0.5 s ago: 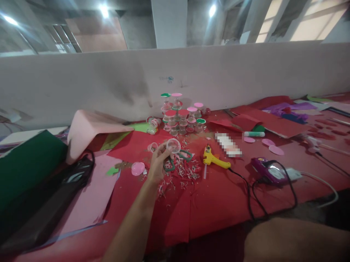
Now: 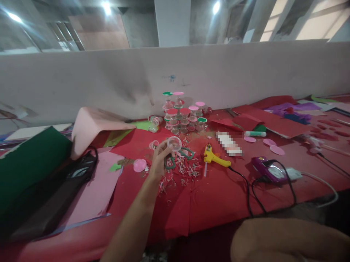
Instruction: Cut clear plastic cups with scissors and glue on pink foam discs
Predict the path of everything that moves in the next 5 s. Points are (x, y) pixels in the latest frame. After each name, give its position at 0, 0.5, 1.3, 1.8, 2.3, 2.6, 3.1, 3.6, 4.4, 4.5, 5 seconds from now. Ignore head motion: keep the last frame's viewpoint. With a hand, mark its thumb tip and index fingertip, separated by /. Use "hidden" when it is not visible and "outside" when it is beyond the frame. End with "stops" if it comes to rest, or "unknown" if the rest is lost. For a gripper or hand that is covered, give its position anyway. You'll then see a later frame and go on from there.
small clear plastic cup: (174, 144) (172, 144) (165, 141) (160, 140) stops
green-handled scissors: (178, 154) (178, 154) (183, 145) (181, 145) (182, 147) (182, 148) (181, 147) (181, 147) (185, 144) (182, 147) (181, 148)
left hand: (171, 146)/(174, 143) (171, 145)/(173, 142) (165, 144)/(164, 136) (163, 143)/(156, 137) (164, 143)/(159, 139) (163, 143)/(159, 139) (162, 143)/(158, 139) (162, 143)/(159, 140) (164, 144)/(158, 136) (165, 145)/(158, 136) (166, 144)/(158, 139)

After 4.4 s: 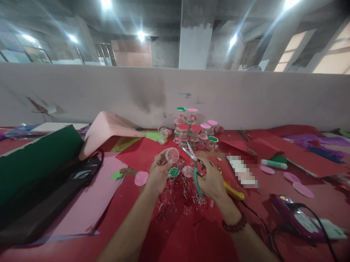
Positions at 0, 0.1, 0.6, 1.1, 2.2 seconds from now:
green-handled scissors: (196, 164) (192, 166) (190, 167) stops
right hand: (193, 170)/(196, 159) (195, 172)/(195, 160) (197, 175)/(192, 162) (196, 174)/(191, 162) (192, 174)/(188, 167)

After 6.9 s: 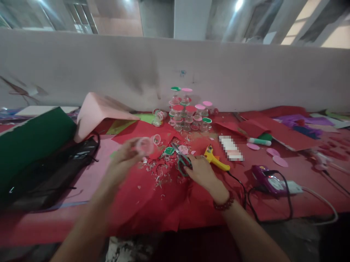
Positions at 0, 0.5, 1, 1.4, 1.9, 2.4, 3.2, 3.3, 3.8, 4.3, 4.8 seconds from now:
small clear plastic cup: (145, 146) (164, 138) (165, 138) (163, 137) (162, 138) (165, 136) (165, 138) (164, 139) (165, 138) (168, 139) (170, 141)
green-handled scissors: (182, 159) (190, 151) (184, 147) (183, 148) (182, 149) (187, 145) (185, 148) (184, 149) (185, 152) (183, 148) (183, 148)
left hand: (142, 156)/(138, 142) (162, 139)/(161, 134) (165, 142)/(161, 136) (166, 142)/(160, 135) (166, 140)/(159, 136) (166, 141)/(160, 136) (168, 142)/(161, 136) (168, 142)/(161, 137) (168, 142)/(163, 137) (168, 143)/(167, 136) (168, 142)/(169, 138)
right hand: (186, 167)/(187, 159) (188, 150)/(184, 149) (184, 152)/(186, 143) (186, 151)/(185, 143) (185, 153)/(182, 144) (183, 150)/(186, 142) (187, 152)/(185, 143) (189, 152)/(186, 142) (180, 152)/(180, 154) (182, 152)/(185, 142) (184, 153)/(184, 143)

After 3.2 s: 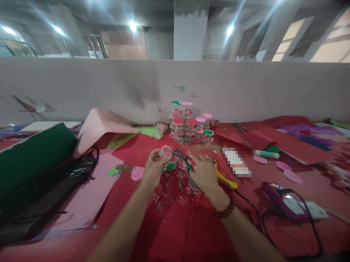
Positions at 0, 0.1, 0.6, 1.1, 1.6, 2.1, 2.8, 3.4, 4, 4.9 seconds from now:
left hand: (169, 157)/(162, 150) (169, 157)/(162, 151) (169, 157)/(164, 151) (169, 158)/(168, 150) (169, 157)/(171, 152) (167, 156)/(168, 150) (165, 155)/(167, 148) (167, 157)/(166, 149) (172, 162)/(169, 151) (171, 162)/(168, 148)
right hand: (190, 167)/(188, 157) (191, 167)/(188, 156) (183, 168)/(182, 170) (184, 168)/(187, 156) (186, 169)/(186, 157) (184, 167)/(185, 158) (189, 170)/(184, 160) (185, 167)/(186, 159) (182, 169)/(183, 158) (187, 170)/(183, 159)

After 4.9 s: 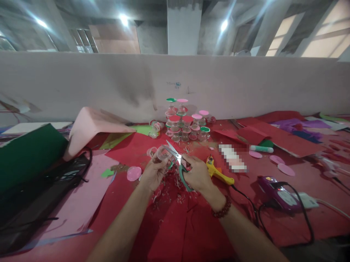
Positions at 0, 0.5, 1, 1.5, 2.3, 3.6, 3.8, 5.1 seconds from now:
right hand: (184, 168)/(179, 157) (184, 168)/(180, 158) (187, 168)/(180, 160) (187, 167)/(181, 165) (180, 167)/(182, 156) stops

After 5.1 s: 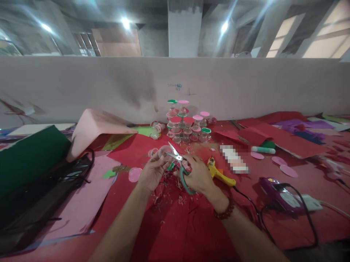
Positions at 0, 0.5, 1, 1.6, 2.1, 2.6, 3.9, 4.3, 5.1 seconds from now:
right hand: (180, 171)/(182, 157) (181, 168)/(182, 156) (181, 168)/(180, 158) (183, 166)/(181, 158) (181, 167)/(182, 169) (183, 168)/(183, 157) (180, 168)/(182, 171) (182, 166)/(184, 170) (183, 165)/(184, 166)

